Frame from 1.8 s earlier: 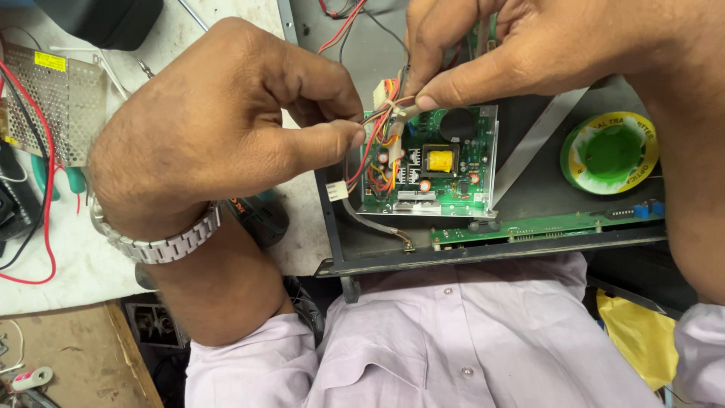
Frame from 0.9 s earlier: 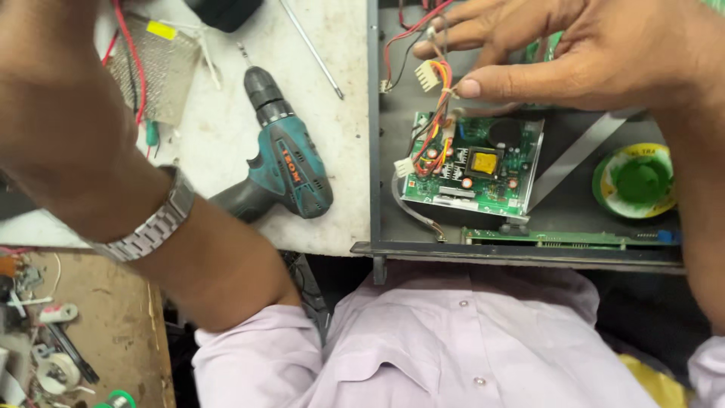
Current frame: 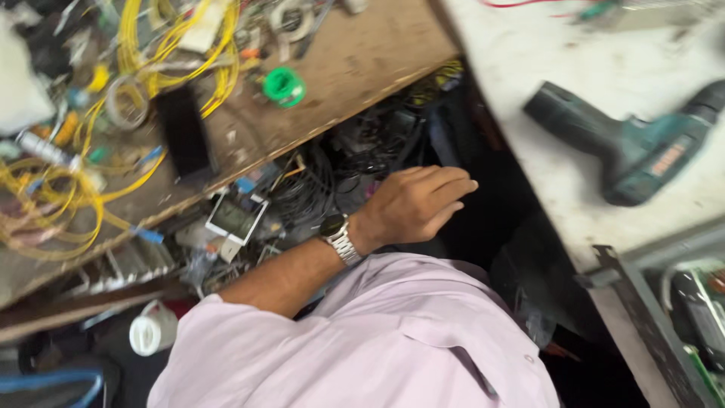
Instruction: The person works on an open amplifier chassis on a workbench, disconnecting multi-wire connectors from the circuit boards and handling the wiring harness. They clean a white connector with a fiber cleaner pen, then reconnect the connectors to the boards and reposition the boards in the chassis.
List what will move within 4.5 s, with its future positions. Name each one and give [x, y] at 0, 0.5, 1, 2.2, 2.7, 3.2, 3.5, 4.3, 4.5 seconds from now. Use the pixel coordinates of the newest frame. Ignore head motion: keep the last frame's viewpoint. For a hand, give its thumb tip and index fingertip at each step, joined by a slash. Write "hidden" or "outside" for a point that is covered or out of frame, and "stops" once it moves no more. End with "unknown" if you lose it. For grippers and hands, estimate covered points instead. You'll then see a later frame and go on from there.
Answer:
left hand: [457, 209]/[472, 188] [362, 176]/[351, 118] [287, 150]/[243, 106] [616, 183]/[648, 164] [683, 205]/outside outside outside outside outside

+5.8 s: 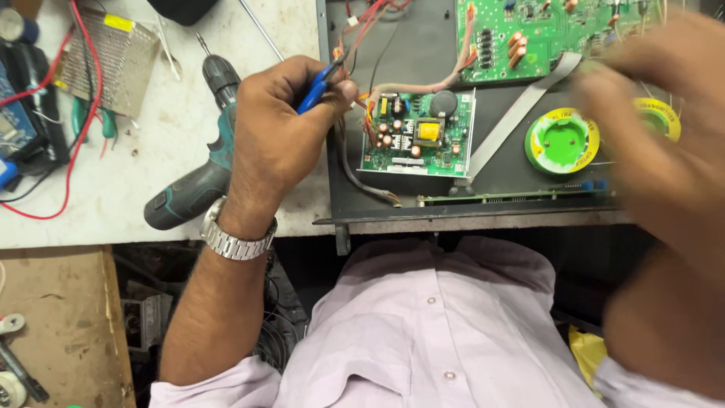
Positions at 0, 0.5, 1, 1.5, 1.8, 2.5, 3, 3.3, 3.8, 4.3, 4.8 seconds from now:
blue-handled wire cutters: [318, 86] [271, 54] [228, 65] [263, 69] stops
sleeved red-orange-yellow wire harness with white connector: [385, 88] [385, 88] [385, 88] [412, 77] [406, 82] [390, 71] [380, 72] [389, 116] [388, 80] [382, 77] [389, 80]
grey-sleeved cable with small white connectors: [351, 179] [351, 179] [351, 176] [340, 173] [313, 213] [366, 194] stops
left hand: [350, 86]/[343, 91] [288, 62]/[272, 35] [330, 80]/[317, 63] [305, 147]/[308, 155] [277, 204]/[266, 179] [374, 117]/[358, 73] [377, 116]/[364, 98] [270, 15]/outside [372, 88]/[371, 54] [346, 55]/[349, 23] [360, 100]/[363, 86]

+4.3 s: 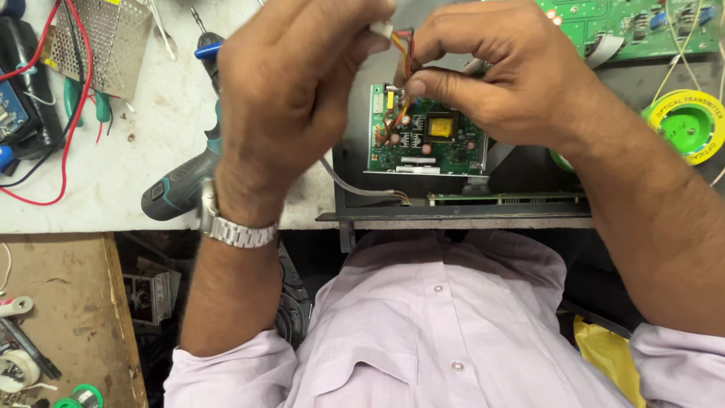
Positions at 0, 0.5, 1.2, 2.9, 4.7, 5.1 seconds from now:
small green power supply board: [429, 130] [429, 130] [429, 130] [426, 130] hidden [440, 119]
sleeved red-orange-yellow wire harness with white connector: [406, 66] [411, 68] [419, 62] [461, 102] hidden [446, 56]
grey-sleeved cable with small white connectors: [343, 184] [343, 184] [343, 184] [343, 184] [334, 210] [343, 218]
left hand: [368, 45]/[374, 9] [380, 91]/[383, 76] [396, 102]/[388, 73] [261, 108]/[262, 57] [330, 188]/[327, 176] [341, 206]/[343, 201]
right hand: [406, 88]/[407, 78] [411, 69]/[412, 64] [466, 24]/[441, 34] [469, 120]/[451, 113] unknown

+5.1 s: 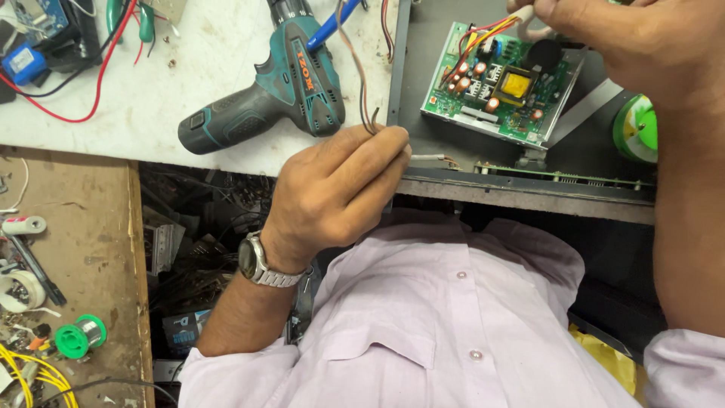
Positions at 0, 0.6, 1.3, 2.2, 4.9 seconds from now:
small green power supply board: [502, 84] [503, 84] [505, 84] [518, 76] hidden
sleeved red-orange-yellow wire harness with white connector: [519, 17] [515, 24] [532, 27] [545, 73] hidden
grey-sleeved cable with small white connectors: [408, 156] [389, 141] [382, 146] [390, 147] [430, 151]
left hand: [391, 155]/[397, 148] [364, 121]/[278, 57] [347, 146]/[332, 121] [362, 143]/[349, 122] [419, 106]/[414, 94]
right hand: outside/[545, 4] [562, 18]/[545, 20] [568, 40]/[566, 42] [556, 81]/[555, 55] unknown

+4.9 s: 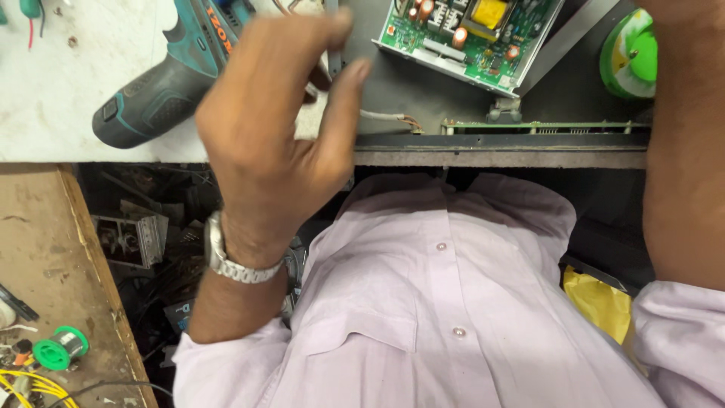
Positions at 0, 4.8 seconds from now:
grey-sleeved cable with small white connectors: [368, 114] [335, 87]
left hand: [349, 57]/[336, 42] outside

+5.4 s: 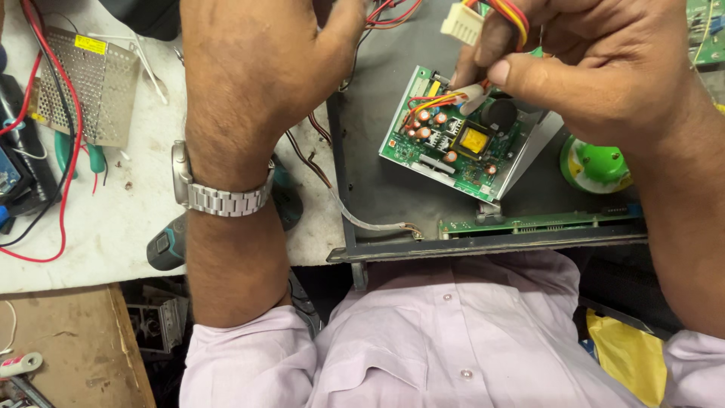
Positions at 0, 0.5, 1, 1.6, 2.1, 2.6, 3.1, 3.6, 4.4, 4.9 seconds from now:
sleeved red-orange-yellow wire harness with white connector: [478, 88] [494, 103] [492, 120] [447, 118] [445, 117] [443, 117] [441, 116] [443, 112] [442, 112] [451, 112]
red and black wires with white plug: [385, 14] [383, 12] [381, 10] [379, 13] [378, 16] [397, 5] [387, 2] [415, 8] [461, 18] [468, 1]
right hand: [503, 68]/[502, 56] [527, 82]/[510, 56] [504, 119]/[477, 90] [438, 56]/[442, 32] unknown

